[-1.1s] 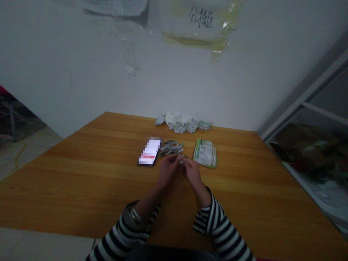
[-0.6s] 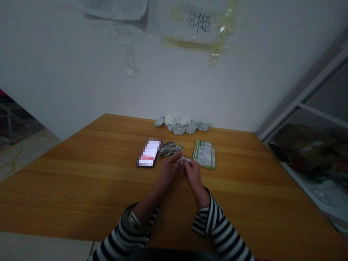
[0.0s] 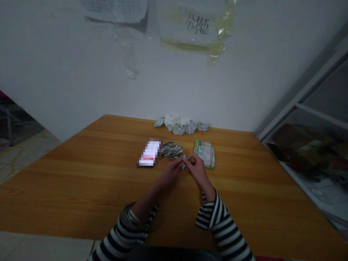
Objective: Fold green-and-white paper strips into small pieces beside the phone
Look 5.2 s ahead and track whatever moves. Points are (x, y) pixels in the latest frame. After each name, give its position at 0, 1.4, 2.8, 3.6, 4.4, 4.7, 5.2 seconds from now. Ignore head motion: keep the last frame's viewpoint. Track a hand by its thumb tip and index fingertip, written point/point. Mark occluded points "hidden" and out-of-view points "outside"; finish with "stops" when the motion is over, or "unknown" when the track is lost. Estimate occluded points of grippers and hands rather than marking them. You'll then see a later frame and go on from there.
small folded green-and-white paper: (184, 162) (181, 164) (182, 161) (181, 159) (182, 168) (184, 171) (184, 172)
left hand: (184, 164)/(188, 164) (182, 160)/(183, 158) (175, 157)/(178, 154) (177, 157)/(180, 156) (182, 168)/(185, 167) (183, 169)/(184, 171) (181, 169)/(181, 173)

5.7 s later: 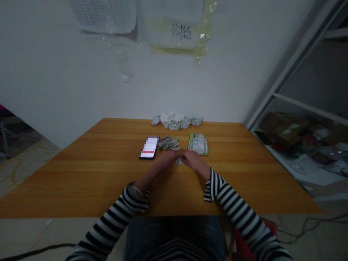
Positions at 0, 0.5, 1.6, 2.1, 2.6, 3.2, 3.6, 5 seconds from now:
small folded green-and-white paper: (179, 160) (179, 161) (180, 164) (180, 151) (180, 153) stops
left hand: (177, 158)/(180, 160) (176, 161)/(180, 161) (181, 165)/(183, 164) (180, 156)/(181, 147) (178, 154)/(179, 152) stops
right hand: (183, 159)/(182, 159) (182, 161)/(181, 161) (185, 163)/(181, 162) (182, 154)/(181, 151) (184, 153)/(181, 152) (181, 153)/(180, 153) (182, 153)/(183, 154) (180, 153)/(179, 153)

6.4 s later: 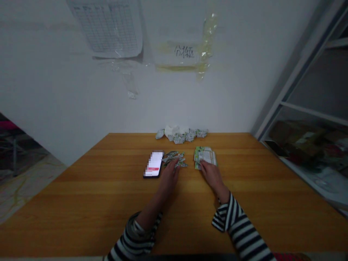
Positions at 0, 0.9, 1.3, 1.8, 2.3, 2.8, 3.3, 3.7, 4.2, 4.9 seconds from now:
green-and-white printed paper sheet: (205, 157) (205, 157) (205, 157) (205, 157) (205, 158) (204, 159) (179, 173) (185, 167) (179, 172) (186, 169)
left hand: (179, 167)/(180, 159) (181, 168)/(181, 161) (182, 169)/(182, 161) (182, 169)/(182, 161) (181, 168)/(183, 163) (184, 169)/(184, 166) (178, 167)/(179, 166) (180, 165)/(184, 164) (173, 162)/(180, 161) (184, 168)/(186, 165)
right hand: (201, 165)/(198, 164) (202, 170)/(200, 162) (203, 170)/(200, 162) (203, 171)/(200, 162) (205, 165)/(201, 160) (204, 164)/(206, 159) (188, 182)/(179, 178) (192, 169)/(193, 173) (186, 178)/(184, 177) (191, 169)/(192, 175)

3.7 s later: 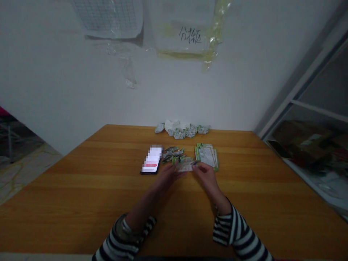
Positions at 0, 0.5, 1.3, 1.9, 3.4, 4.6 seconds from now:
green-and-white printed paper sheet: (185, 165) (179, 169) (186, 167) (186, 167) (188, 174) (188, 168)
left hand: (180, 163)/(184, 162) (172, 159)/(180, 158) (184, 166)/(187, 163) (182, 165)/(186, 164) (183, 165)/(181, 169) (185, 168)/(184, 175)
right hand: (192, 167)/(193, 172) (186, 177)/(184, 175) (191, 167)/(193, 174) (191, 167)/(192, 174) (191, 168)/(191, 171) (195, 165)/(194, 166)

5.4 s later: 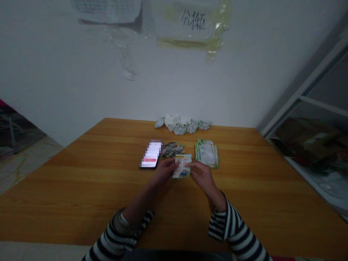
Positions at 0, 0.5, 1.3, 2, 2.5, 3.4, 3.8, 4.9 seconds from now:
green-and-white printed paper sheet: (182, 166) (188, 160) (187, 161) (190, 176) (186, 170) (183, 174) (182, 180) (183, 179)
left hand: (181, 164)/(184, 161) (187, 165)/(189, 161) (185, 162)/(188, 162) (186, 171)/(186, 177) unknown
right hand: (190, 170)/(186, 168) (193, 161)/(195, 171) (191, 162)/(196, 172) (189, 168)/(189, 170) (191, 164)/(191, 172) (190, 171)/(184, 163) (187, 177)/(187, 175) (185, 174)/(187, 177)

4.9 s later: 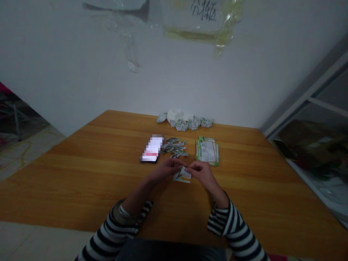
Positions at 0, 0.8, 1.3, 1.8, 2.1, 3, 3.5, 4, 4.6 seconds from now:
left hand: (185, 169)/(187, 168) (185, 169)/(187, 172) (187, 169)/(188, 174) (188, 173)/(191, 175) (188, 175)/(194, 173) (182, 174)/(191, 161) (184, 171)/(190, 160) (187, 171)/(191, 160) (182, 163)/(184, 166)

